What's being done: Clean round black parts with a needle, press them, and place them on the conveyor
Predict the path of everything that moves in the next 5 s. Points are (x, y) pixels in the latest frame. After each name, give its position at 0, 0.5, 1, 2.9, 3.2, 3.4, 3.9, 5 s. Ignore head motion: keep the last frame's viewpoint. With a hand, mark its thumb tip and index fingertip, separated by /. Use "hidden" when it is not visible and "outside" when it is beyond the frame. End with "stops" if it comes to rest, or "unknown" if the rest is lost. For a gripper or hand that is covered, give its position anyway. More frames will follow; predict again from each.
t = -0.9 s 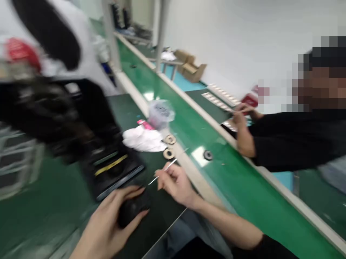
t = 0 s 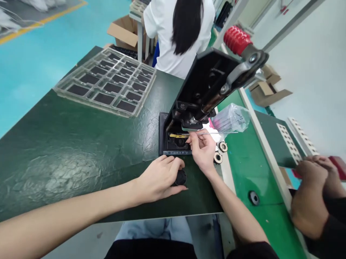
long thin metal needle: (210, 133) (228, 149) (219, 172) outside outside (247, 217) (227, 196) (216, 178)
round black part: (254, 197) (254, 197) (254, 197) (273, 251) (280, 256) (242, 198) (216, 170) (214, 167)
right hand: (191, 132)/(191, 138) (203, 151)/(204, 159) (196, 170)/(196, 177) (266, 242)/(272, 238) (267, 243)/(274, 243) (234, 201)/(239, 197) (220, 186)/(219, 175) (212, 181)/(208, 174)

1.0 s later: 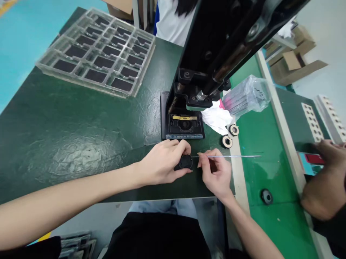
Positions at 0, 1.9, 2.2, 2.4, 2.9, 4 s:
long thin metal needle: (226, 156) (283, 246) (282, 245) (253, 200) (233, 181) (223, 163)
round black part: (266, 196) (272, 228) (279, 233) (247, 181) (222, 154) (221, 152)
right hand: (200, 154)/(201, 162) (269, 221)/(275, 218) (270, 222)/(277, 222) (240, 185)/(246, 181) (226, 170)/(226, 160) (218, 166)/(214, 159)

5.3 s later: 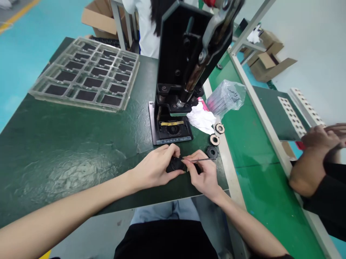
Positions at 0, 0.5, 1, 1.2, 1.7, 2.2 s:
long thin metal needle: (198, 160) (244, 156) (230, 198) (224, 198) (217, 200) (218, 201)
round black part: (176, 163) (177, 163) (177, 162) (177, 161) (166, 128) (168, 128)
left hand: (180, 170)/(177, 159) (179, 171)/(175, 158) (175, 172)/(183, 148) (174, 169)/(182, 151) (171, 132)/(161, 121) (171, 136)/(164, 121)
right hand: (186, 161)/(185, 164) (221, 150)/(214, 153) (218, 183)/(210, 181) (214, 183)/(208, 177) (209, 186)/(206, 174) (211, 187)/(208, 177)

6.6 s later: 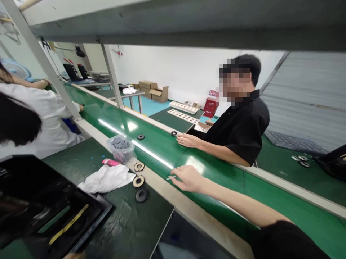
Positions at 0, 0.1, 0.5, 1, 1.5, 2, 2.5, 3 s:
long thin metal needle: (171, 177) (162, 174) (147, 183) (134, 227) (127, 190) (96, 199) (128, 195) (144, 212)
round black part: (142, 195) (142, 195) (142, 195) (130, 227) (130, 243) (137, 241) (134, 251) (128, 250)
right hand: (171, 177)/(172, 175) (161, 185)/(162, 178) (141, 196)/(144, 187) (133, 227)/(134, 228) (122, 197)/(116, 205) (91, 208)/(88, 213) (108, 216)/(109, 218) (130, 233)/(130, 238)

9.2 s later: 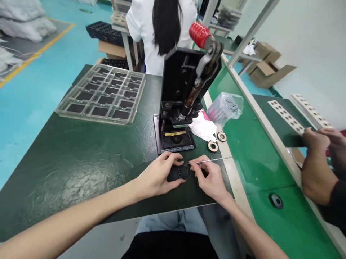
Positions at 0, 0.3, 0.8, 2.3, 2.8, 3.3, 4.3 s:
long thin metal needle: (208, 160) (205, 162) (206, 166) outside (293, 244) (230, 186) (230, 187)
round black part: (183, 172) (183, 172) (183, 173) hidden hidden (185, 163) (174, 138)
round black part: (276, 201) (276, 201) (276, 201) (276, 201) (302, 227) (218, 167) (212, 167)
right hand: (191, 162)/(189, 164) (189, 166)/(187, 169) (189, 166)/(187, 169) outside/(333, 246) (293, 225)/(294, 234) (216, 167)/(221, 172) (220, 167)/(222, 172)

